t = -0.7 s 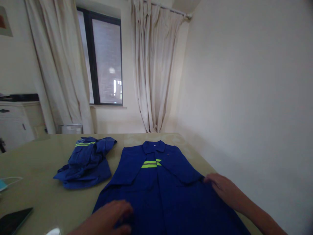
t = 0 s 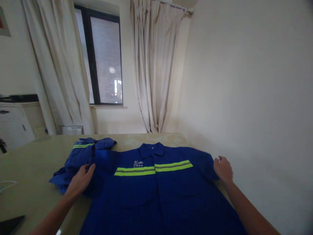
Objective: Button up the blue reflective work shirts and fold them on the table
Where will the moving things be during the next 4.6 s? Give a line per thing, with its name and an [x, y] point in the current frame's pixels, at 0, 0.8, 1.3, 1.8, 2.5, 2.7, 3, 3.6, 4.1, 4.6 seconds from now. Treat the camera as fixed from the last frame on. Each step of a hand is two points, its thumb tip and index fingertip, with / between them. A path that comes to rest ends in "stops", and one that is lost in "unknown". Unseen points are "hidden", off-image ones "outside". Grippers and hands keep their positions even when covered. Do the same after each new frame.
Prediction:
blue work shirt with reflective stripes and chest logo: [156, 193] [138, 177] [137, 174] [135, 171] [135, 175] [135, 175] [135, 177] stops
left hand: [93, 165]/[89, 165] [133, 176]/[130, 165] [132, 169]/[135, 161] [128, 184]/[135, 174] [129, 192]/[137, 187] [133, 201]/[140, 193] [139, 213]/[138, 210] [140, 225]/[142, 228] [138, 210]/[140, 210] [141, 221]/[140, 216]
right hand: [214, 156]/[214, 154] [140, 166]/[142, 156] [127, 208]/[125, 195] [133, 192]/[132, 188] [134, 228]/[138, 215] [140, 215]/[138, 208] [145, 208]/[144, 205] outside/[145, 217] [142, 214]/[145, 215] [143, 209]/[145, 211]

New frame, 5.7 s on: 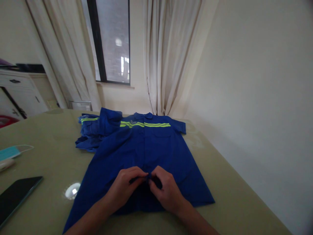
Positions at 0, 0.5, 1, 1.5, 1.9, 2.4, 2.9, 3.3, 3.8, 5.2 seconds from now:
blue work shirt with reflective stripes and chest logo: [145, 157] [144, 157] [144, 158] [145, 158] [146, 157] [147, 152] [148, 152] [148, 151] [148, 150] [149, 155]
left hand: [144, 178]/[149, 178] [141, 179]/[149, 177] [143, 180]/[149, 180] [147, 182]/[145, 191] [143, 172]/[150, 164] [147, 165]/[155, 163] [152, 164]/[152, 161] [151, 160]/[148, 157] [150, 158]/[152, 155] [148, 153]/[147, 156]
right hand: [151, 181]/[152, 182] [152, 180]/[152, 181] [152, 177]/[153, 180] [164, 163]/[166, 162] [148, 169]/[152, 169] [158, 162]/[157, 159] [158, 165]/[155, 164] [153, 164]/[151, 162] [153, 162]/[151, 166] [151, 161]/[149, 160]

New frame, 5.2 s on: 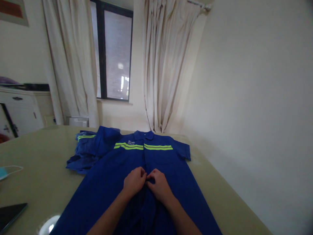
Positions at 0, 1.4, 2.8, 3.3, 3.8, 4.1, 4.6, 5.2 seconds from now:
blue work shirt with reflective stripes and chest logo: [145, 175] [143, 181] [144, 182] stops
left hand: [144, 173]/[143, 176] [142, 164]/[141, 167] [143, 162]/[144, 166] [147, 173]/[150, 165] [143, 168]/[145, 168] [142, 157]/[142, 159] [143, 155]/[142, 158] [143, 156]/[145, 158]
right hand: [147, 182]/[145, 181] [145, 167]/[144, 169] [147, 166]/[145, 168] [154, 165]/[150, 159] [145, 160]/[144, 161] [146, 159]/[145, 161] [146, 158]/[145, 160] [150, 158]/[148, 157]

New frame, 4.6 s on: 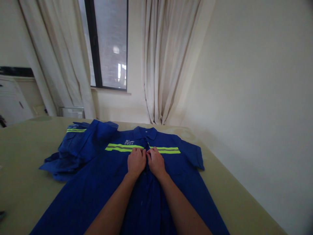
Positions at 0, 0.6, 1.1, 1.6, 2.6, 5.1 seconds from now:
blue work shirt with reflective stripes and chest logo: [146, 180] [147, 179] [147, 174] [146, 171] [145, 172] [143, 192]
left hand: [144, 150]/[143, 152] [144, 150]/[146, 152] [145, 156]/[149, 156] [144, 144]/[145, 140] [144, 140]/[145, 141] unknown
right hand: [147, 153]/[146, 155] [151, 152]/[149, 151] [148, 143]/[147, 140] [148, 144]/[146, 142] [147, 141]/[145, 144] [187, 186]/[185, 190]

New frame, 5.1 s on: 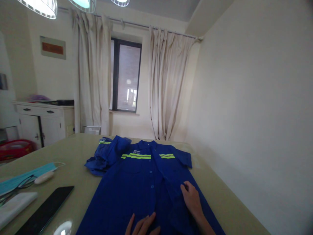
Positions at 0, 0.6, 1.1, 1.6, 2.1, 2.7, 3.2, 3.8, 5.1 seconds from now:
blue work shirt with reflective stripes and chest logo: [151, 186] [151, 187] [151, 181] [150, 179] [151, 172] stops
right hand: [182, 182]/[181, 186] [181, 185]/[181, 190] [159, 210]/[154, 202] [170, 188]/[171, 177] [165, 174]/[161, 166] [164, 181]/[167, 177] [165, 186]/[168, 185] [165, 177]/[166, 176] [158, 177]/[158, 186]

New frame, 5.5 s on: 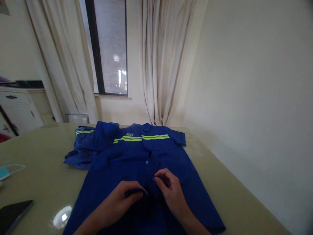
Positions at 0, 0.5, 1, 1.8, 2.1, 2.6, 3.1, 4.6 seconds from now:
blue work shirt with reflective stripes and chest logo: [146, 167] [145, 166] [145, 165] [145, 166] [145, 166] [145, 166] [145, 166] [142, 176]
left hand: [142, 194]/[145, 194] [143, 196]/[143, 196] [143, 192]/[145, 192] [145, 193]/[146, 193] [149, 194]/[143, 194] [150, 192]/[145, 192] [146, 187]/[146, 190] unknown
right hand: [155, 177]/[155, 177] [150, 190]/[149, 189] [150, 192]/[147, 191] [151, 192]/[147, 192] [153, 193]/[148, 192] [150, 193]/[147, 191] [151, 191]/[148, 188] [212, 218]/[206, 206]

